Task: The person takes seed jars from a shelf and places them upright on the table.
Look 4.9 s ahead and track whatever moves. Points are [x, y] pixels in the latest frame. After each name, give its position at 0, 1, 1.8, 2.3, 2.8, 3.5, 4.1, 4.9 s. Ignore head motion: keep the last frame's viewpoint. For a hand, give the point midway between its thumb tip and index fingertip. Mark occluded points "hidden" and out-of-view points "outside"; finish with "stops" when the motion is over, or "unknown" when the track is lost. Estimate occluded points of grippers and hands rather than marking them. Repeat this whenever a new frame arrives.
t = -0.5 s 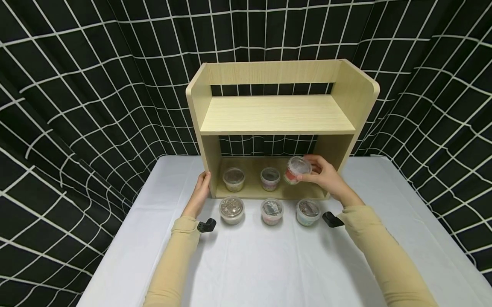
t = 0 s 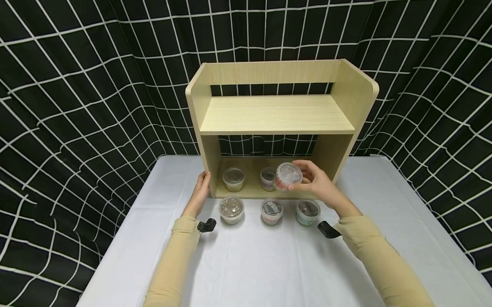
clear seed jar with red label: [288, 176] [262, 199] [240, 220] [235, 228] [231, 235] stops
right hand: [297, 175] [271, 198] [247, 219] [242, 227] [236, 233] [233, 236] [233, 236] [241, 228]

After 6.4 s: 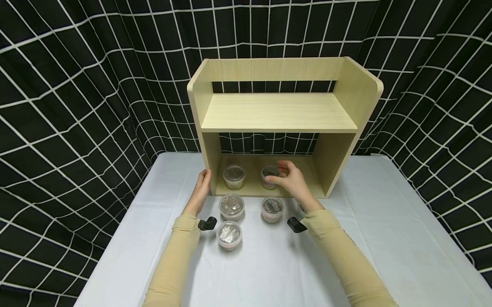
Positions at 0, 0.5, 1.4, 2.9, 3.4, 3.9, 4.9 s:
right hand: [277, 169] [279, 164] [277, 169] [275, 174] [276, 173] [278, 171] [275, 179]

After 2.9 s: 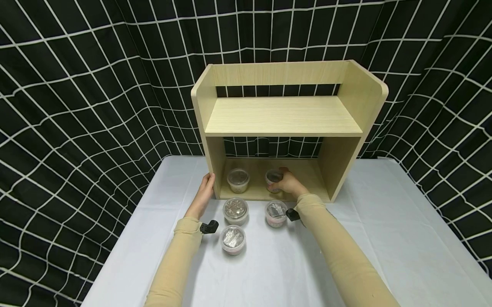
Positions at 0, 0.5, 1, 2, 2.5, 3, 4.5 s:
clear seed jar with purple label: [274, 180] [277, 178] [278, 178] [273, 186] [275, 193] [275, 205] [275, 235]
right hand: [279, 178] [280, 177] [282, 175] [278, 183] [281, 189] [282, 202] [281, 233]

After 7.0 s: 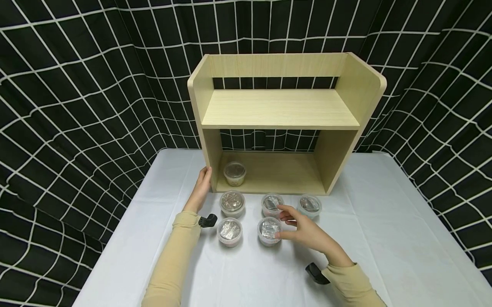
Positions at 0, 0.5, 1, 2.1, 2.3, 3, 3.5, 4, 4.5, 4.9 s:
right hand: [281, 220] [271, 200] [258, 183] [247, 160] [243, 162] [244, 168] [241, 177] stops

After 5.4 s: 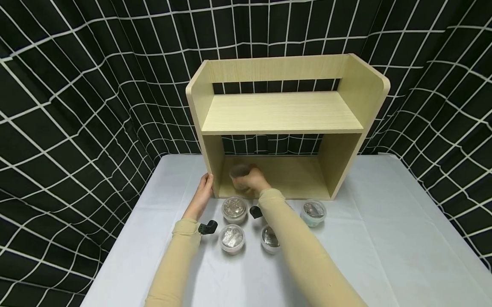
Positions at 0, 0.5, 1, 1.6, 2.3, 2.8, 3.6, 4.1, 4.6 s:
larger clear seed jar with beige contents: [240, 175] [246, 167] [254, 168] [273, 176] [297, 199] [311, 218] [315, 235] [314, 238] [314, 240]
right hand: [245, 175] [251, 166] [261, 164] [281, 173] [306, 198] [320, 217] [324, 233] [324, 237] [324, 239]

